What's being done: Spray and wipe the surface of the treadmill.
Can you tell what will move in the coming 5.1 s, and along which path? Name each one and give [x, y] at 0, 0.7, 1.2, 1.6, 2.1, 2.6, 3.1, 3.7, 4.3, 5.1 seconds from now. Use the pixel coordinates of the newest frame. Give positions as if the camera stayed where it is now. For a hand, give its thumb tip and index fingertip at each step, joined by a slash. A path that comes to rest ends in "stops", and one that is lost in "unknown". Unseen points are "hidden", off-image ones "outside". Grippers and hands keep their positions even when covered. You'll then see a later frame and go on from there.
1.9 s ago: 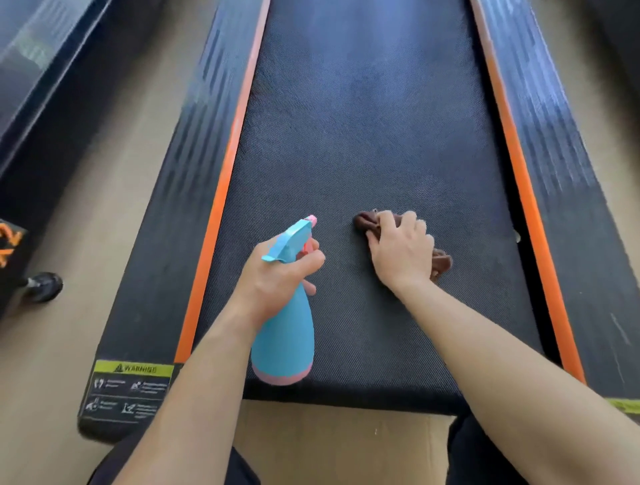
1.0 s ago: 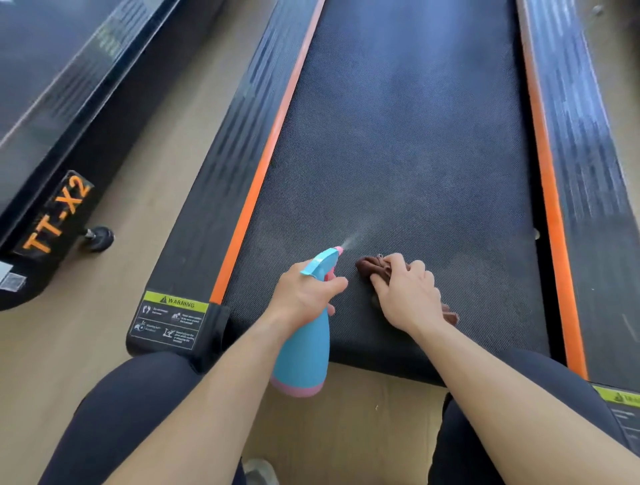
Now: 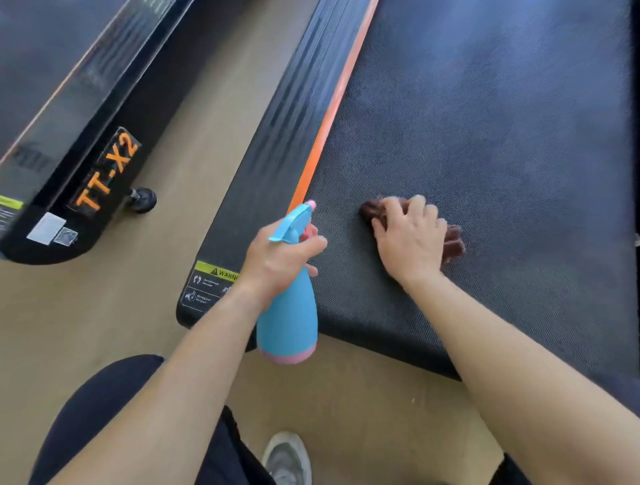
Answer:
blue spray bottle with pink nozzle: [288, 298] [259, 281] [252, 275] [252, 278] [270, 270] [321, 257] [360, 245] [386, 267] [458, 333] [421, 314]
brown cloth: [412, 227] [373, 250] [345, 246] [344, 246] [358, 250] [424, 263] [450, 260] [481, 286] [611, 354] [605, 300]
left hand: [321, 236]/[320, 205] [293, 218]/[293, 203] [287, 213]/[284, 205] [289, 213]/[287, 189] [310, 209]/[309, 192] [370, 206]/[371, 194] [411, 197]/[412, 179] [453, 228]/[463, 205] [550, 316]/[540, 294] [493, 292]/[482, 282]
right hand: [376, 220]/[393, 210] [342, 253]/[349, 235] [312, 256]/[320, 238] [311, 253]/[319, 235] [323, 260]/[329, 240] [391, 268]/[395, 249] [415, 261]/[423, 245] [443, 279]/[455, 265] [576, 326]/[596, 321] [580, 283]/[603, 272]

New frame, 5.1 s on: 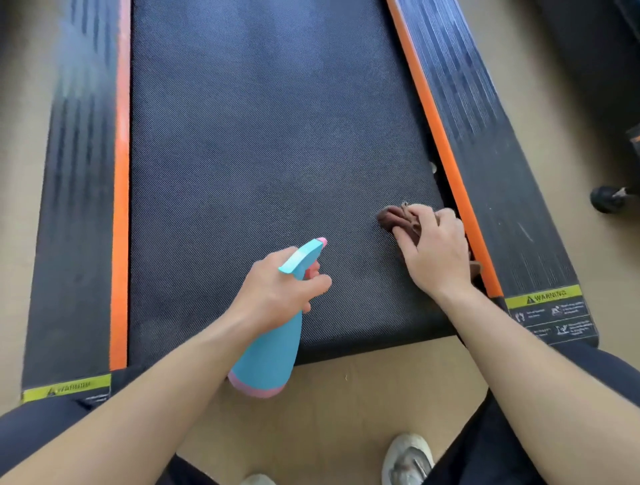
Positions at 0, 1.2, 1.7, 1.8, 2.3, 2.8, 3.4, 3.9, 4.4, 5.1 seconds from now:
blue spray bottle with pink nozzle: [273, 329] [262, 298] [264, 302] [261, 303] [259, 297] [257, 297] [260, 298] [260, 303] [268, 312] [339, 316]
brown cloth: [420, 234] [416, 182] [422, 233] [427, 193] [368, 247] [340, 272] [369, 243] [373, 205] [371, 210] [426, 283]
left hand: [325, 277]/[318, 270] [308, 248]/[302, 249] [308, 252]/[301, 251] [306, 252]/[300, 252] [307, 248]/[297, 248] [304, 245]/[296, 245] [304, 248]/[298, 247] [312, 253]/[303, 253] [318, 266]/[311, 266] [398, 276]/[385, 275]
right hand: [398, 229]/[412, 210] [391, 174]/[407, 163] [393, 229]/[404, 214] [397, 191]/[410, 171] [350, 277]/[365, 235] [328, 300]/[328, 267] [352, 262]/[371, 234] [360, 219]/[377, 196] [356, 226]/[374, 200] [408, 296]/[428, 271]

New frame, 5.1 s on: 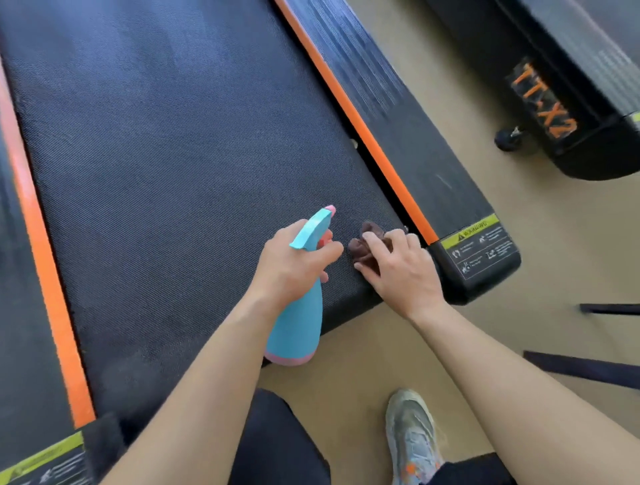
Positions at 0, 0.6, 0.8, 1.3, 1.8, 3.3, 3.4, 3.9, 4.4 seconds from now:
blue spray bottle with pink nozzle: [298, 297] [351, 338] [348, 336] [338, 330] [329, 325] [283, 332] [274, 337] [250, 393] outside
brown cloth: [373, 248] [436, 289] [428, 282] [421, 264] [397, 223] [341, 209] [332, 260] [290, 261] [246, 323]
left hand: [341, 245]/[331, 248] [390, 287]/[377, 278] [387, 281]/[372, 274] [378, 274]/[362, 272] [366, 264]/[349, 258] [311, 269]/[305, 269] [301, 273]/[296, 267] [267, 316]/[264, 312] [190, 431]/[169, 404]
right hand: [361, 263]/[373, 237] [421, 279]/[433, 253] [414, 268]/[425, 244] [409, 253]/[418, 230] [381, 218]/[393, 193] [329, 218]/[344, 198] [327, 273]/[336, 249] [284, 276]/[295, 252] [239, 343]/[252, 315]

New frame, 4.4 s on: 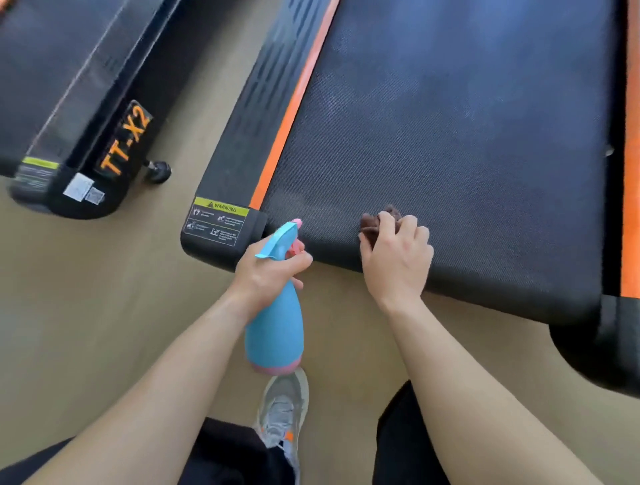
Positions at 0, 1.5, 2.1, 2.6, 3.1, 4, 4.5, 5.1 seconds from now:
blue spray bottle with pink nozzle: [275, 307] [248, 328] [199, 296] [198, 283] [210, 284] [222, 292] [256, 287] [286, 287]
brown cloth: [380, 228] [362, 240] [292, 226] [284, 204] [289, 213] [295, 222] [352, 228] [395, 237]
left hand: [307, 251]/[306, 226] [279, 282]/[278, 268] [226, 248]/[229, 243] [225, 232]/[229, 209] [235, 234]/[239, 224] [255, 243]/[258, 235] [294, 243]/[296, 237] [329, 245]/[334, 229]
right hand: [365, 237]/[388, 226] [348, 231]/[371, 209] [292, 242]/[296, 214] [277, 209]/[289, 188] [282, 217]/[291, 194] [288, 228]/[297, 201] [344, 225]/[361, 203] [385, 232]/[403, 212]

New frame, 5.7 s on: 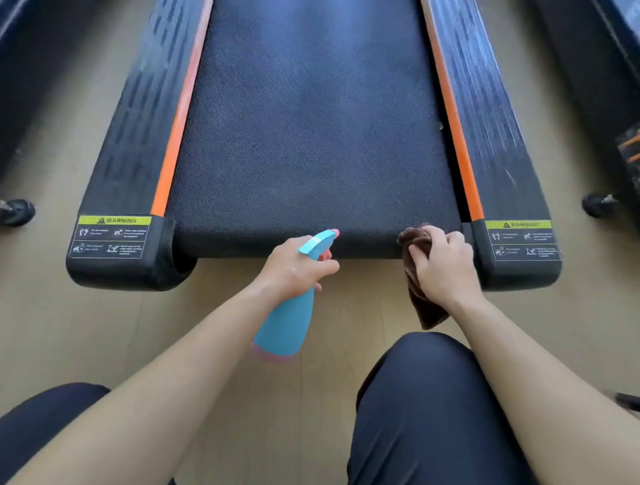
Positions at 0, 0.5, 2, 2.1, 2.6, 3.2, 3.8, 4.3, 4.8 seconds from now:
blue spray bottle with pink nozzle: [289, 303] [307, 315] [275, 284] [292, 294] [329, 318] [346, 326] [339, 326] [320, 310] [316, 313]
brown cloth: [420, 270] [440, 278] [384, 231] [417, 255] [406, 300] [417, 309] [429, 281] [406, 244] [390, 242]
left hand: [336, 263]/[330, 256] [357, 282]/[351, 279] [326, 256]/[329, 250] [342, 268]/[343, 264] [366, 294]/[360, 293] [385, 305]/[381, 297] [377, 303]/[372, 296] [354, 283]/[356, 268] [347, 286]/[351, 275]
right hand: [415, 247]/[423, 231] [438, 253]/[446, 236] [380, 224]/[397, 209] [412, 243]/[429, 228] [406, 293]/[424, 276] [421, 303]/[441, 288] [427, 279]/[449, 261] [405, 249]/[423, 229] [387, 246]/[406, 227]

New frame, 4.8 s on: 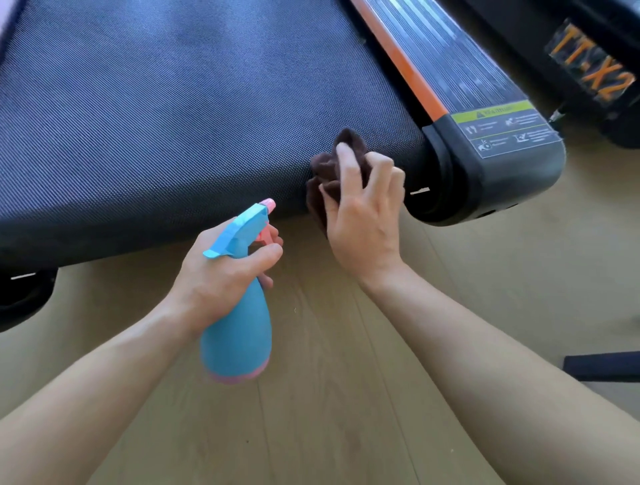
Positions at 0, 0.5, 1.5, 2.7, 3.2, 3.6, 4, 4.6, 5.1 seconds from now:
blue spray bottle with pink nozzle: [239, 302] [219, 315] [195, 325] [129, 376] [87, 380] [89, 372] [46, 388] [13, 413] [26, 428]
brown cloth: [333, 176] [382, 170] [327, 183] [336, 179] [245, 192] [224, 192] [202, 209] [168, 218] [167, 246]
left hand: [282, 248]/[282, 225] [259, 260]/[259, 257] [245, 264]/[245, 250] [170, 300]/[173, 288] [131, 297]/[133, 277] [129, 287]/[119, 253] [94, 294]/[75, 268] [56, 316]/[47, 304] [40, 345]/[25, 366]
right hand: [330, 183]/[349, 148] [376, 164]/[401, 135] [334, 196]/[343, 157] [330, 170]/[355, 136] [263, 204]/[252, 162] [239, 199]/[227, 155] [226, 210]/[196, 178] [190, 219]/[158, 186] [187, 253]/[161, 208]

